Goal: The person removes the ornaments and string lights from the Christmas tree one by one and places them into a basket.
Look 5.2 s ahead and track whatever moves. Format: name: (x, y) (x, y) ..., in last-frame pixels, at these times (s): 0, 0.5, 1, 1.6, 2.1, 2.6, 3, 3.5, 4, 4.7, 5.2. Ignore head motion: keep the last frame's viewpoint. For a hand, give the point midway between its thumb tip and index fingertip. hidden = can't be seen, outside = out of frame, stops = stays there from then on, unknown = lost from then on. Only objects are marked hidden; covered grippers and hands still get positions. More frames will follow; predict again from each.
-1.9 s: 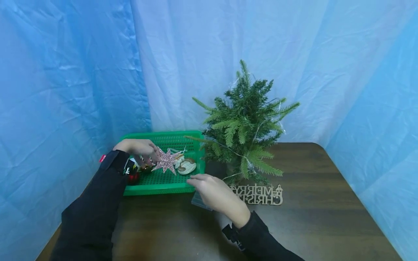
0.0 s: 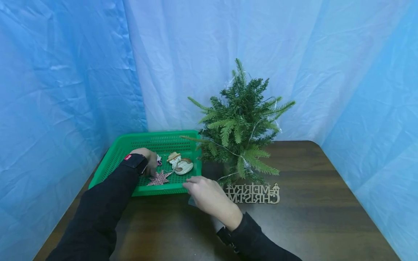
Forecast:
large wooden Merry Christmas sign: (248, 194) (248, 194) (248, 194) (248, 194) (248, 194) (248, 194) (248, 194) (248, 194) (250, 196) (247, 200) (247, 202)
left hand: (152, 171) (162, 168) (185, 162) (224, 173) (247, 187) (248, 191) (247, 197) (247, 195) (246, 185) (246, 192) (249, 190)
right hand: (184, 187) (183, 187) (202, 177) (282, 162) (276, 161) (269, 167) (260, 176) (259, 178) (257, 173) (257, 174) (260, 175)

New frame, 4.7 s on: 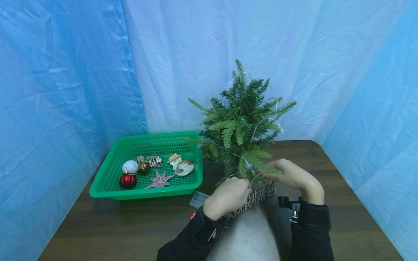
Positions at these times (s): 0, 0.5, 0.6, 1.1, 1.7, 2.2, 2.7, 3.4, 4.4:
large wooden Merry Christmas sign: (249, 201) (249, 203) (249, 204) (253, 202) (257, 202) (259, 203) (257, 204) (246, 203) (210, 178)
left hand: (248, 192) (251, 191) (252, 191) (255, 200) (250, 208) (249, 205) (248, 206) (234, 195) (193, 177)
right hand: (259, 174) (262, 175) (262, 175) (264, 176) (268, 177) (269, 179) (268, 182) (263, 185) (247, 191)

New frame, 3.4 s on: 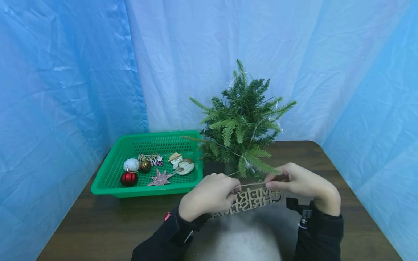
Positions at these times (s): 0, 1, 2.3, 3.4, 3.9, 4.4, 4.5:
large wooden Merry Christmas sign: (246, 202) (209, 176) (169, 161) (166, 173) (165, 176) stops
left hand: (233, 194) (193, 175) (154, 155) (160, 172) (160, 173) (158, 179) (158, 180)
right hand: (263, 184) (247, 190) (184, 187) stops

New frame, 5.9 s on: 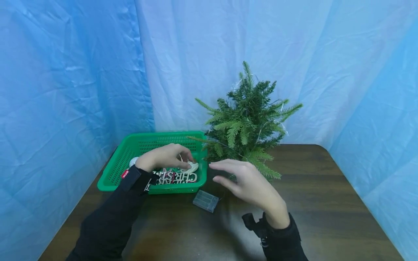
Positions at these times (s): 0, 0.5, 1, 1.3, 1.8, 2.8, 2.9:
left hand: (191, 165) (200, 165) (210, 164) (217, 158) (225, 155) (231, 99) unknown
right hand: (209, 173) (239, 166) (267, 154) (282, 143) (281, 133) (274, 132) unknown

